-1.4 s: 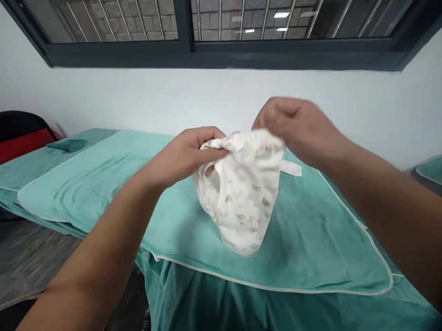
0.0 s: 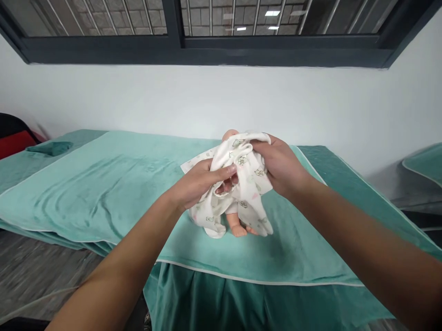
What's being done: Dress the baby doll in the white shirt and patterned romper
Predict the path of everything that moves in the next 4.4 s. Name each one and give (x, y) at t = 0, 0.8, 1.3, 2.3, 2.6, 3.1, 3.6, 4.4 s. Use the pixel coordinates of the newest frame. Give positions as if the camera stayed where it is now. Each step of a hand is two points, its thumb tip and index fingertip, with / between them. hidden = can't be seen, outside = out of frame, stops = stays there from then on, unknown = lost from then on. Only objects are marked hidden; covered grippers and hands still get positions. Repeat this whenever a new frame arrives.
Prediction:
white patterned romper: (233, 184) (229, 193) (235, 195) (259, 253) (256, 253) (250, 240) (237, 208) (233, 196)
left hand: (240, 166)/(232, 184) (224, 157)/(228, 158) (238, 175)/(241, 170) (257, 221)/(255, 229) (260, 226)/(258, 233) (255, 211)/(255, 213) (244, 179)/(243, 180) (240, 176)/(235, 174)
right hand: (239, 144)/(241, 146) (235, 183)/(231, 192) (246, 166)/(232, 167) (259, 228)/(248, 232) (258, 228)/(246, 231) (260, 213)/(251, 213) (252, 180)/(249, 182) (250, 185)/(251, 175)

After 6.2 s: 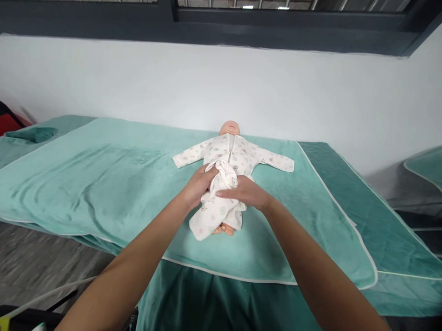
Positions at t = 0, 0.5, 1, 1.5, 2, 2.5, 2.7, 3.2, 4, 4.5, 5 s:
white patterned romper: (218, 202) (224, 220) (226, 231) (221, 225) (220, 219) (217, 222) (220, 227) (214, 215) (215, 217) (215, 212) (216, 208)
left hand: (225, 166)/(225, 169) (213, 199)/(215, 199) (206, 230)/(206, 231) (206, 216)/(204, 217) (197, 201)/(196, 200) (202, 195)/(201, 192) (205, 207)/(206, 197) (198, 194)/(200, 188) (211, 222)/(204, 210) (208, 198)/(205, 190) unknown
right hand: (216, 193)/(215, 189) (219, 196)/(220, 197) (223, 206)/(222, 200) (218, 204)/(225, 204) (215, 199)/(217, 198) (219, 214)/(224, 207) (221, 213)/(224, 209) (224, 193)/(224, 196) (218, 211)/(218, 205) (220, 195)/(220, 199) (221, 190)/(217, 185)

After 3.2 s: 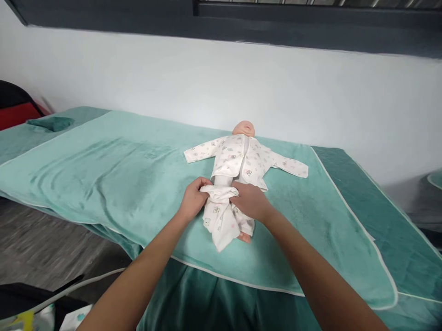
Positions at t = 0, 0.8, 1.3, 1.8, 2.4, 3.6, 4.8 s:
white patterned romper: (223, 216) (225, 218) (225, 213) (225, 209) (223, 213) (229, 200) (232, 204)
left hand: (208, 193)/(210, 187) (221, 223)/(213, 209) (220, 198)/(215, 190) unknown
right hand: (234, 194)/(234, 197) (228, 212)/(227, 206) (230, 196)/(230, 200) (232, 191)/(227, 185) (227, 202)/(231, 203) (246, 176)/(250, 171) (265, 163)/(267, 166)

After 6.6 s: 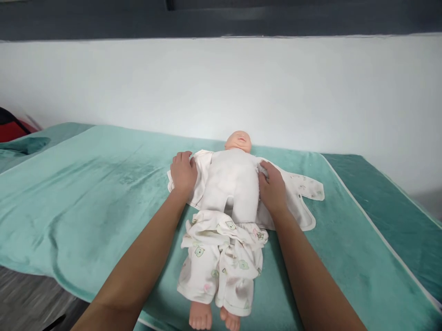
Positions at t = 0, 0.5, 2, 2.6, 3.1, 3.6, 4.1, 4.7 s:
white patterned romper: (222, 259) (222, 259) (221, 255) (221, 263) (221, 247) (223, 239) (225, 238) (227, 241)
left hand: (191, 159)/(192, 154) (181, 172)/(179, 176) (201, 216)/(202, 208) (196, 231)/(196, 229) (198, 202)/(196, 203) (203, 184)/(202, 185) (207, 211)/(210, 194) (206, 211)/(207, 194)
right hand: (262, 173)/(258, 162) (261, 184)/(260, 165) (243, 212)/(257, 220) (252, 240)/(260, 237) (256, 206)/(262, 209) (260, 197)/(261, 200) (265, 233)/(253, 228) (272, 223)/(268, 224)

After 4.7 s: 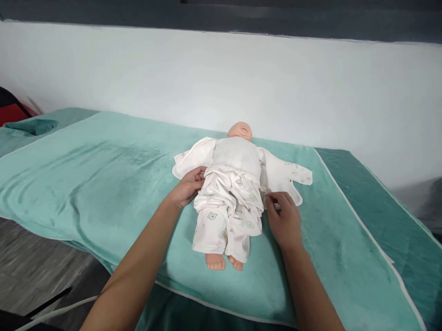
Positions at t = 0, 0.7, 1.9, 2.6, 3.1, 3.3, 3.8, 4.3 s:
left hand: (212, 186)/(212, 173) (209, 178)/(203, 172) (215, 177)/(208, 177) (215, 152)/(208, 157) (215, 164)/(213, 166) (215, 168)/(213, 167) (217, 170)/(215, 169) (215, 163)/(210, 167)
right hand: (267, 198)/(263, 200) (241, 181)/(246, 179) (253, 165)/(255, 170) (257, 160)/(259, 171) (257, 180)/(257, 173) (255, 183)/(259, 175) (251, 182)/(256, 181) (250, 176)/(257, 176)

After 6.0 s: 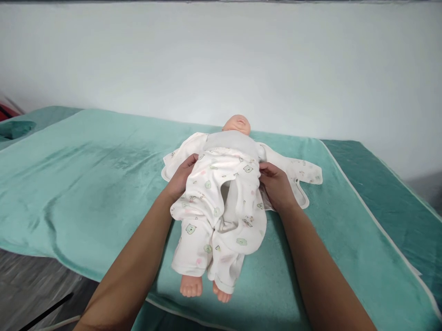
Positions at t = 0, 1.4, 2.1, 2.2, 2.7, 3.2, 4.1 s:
baby doll: (229, 168) (226, 175) stops
left hand: (207, 164)/(204, 163) (210, 146)/(205, 147) (225, 144)/(219, 144) (225, 143)/(218, 143) (217, 136)/(214, 135) unknown
right hand: (254, 172)/(255, 171) (250, 149)/(255, 154) (241, 141)/(243, 146) (241, 141)/(243, 145) (241, 137)/(247, 141) (248, 150)/(240, 144) (251, 161)/(253, 166)

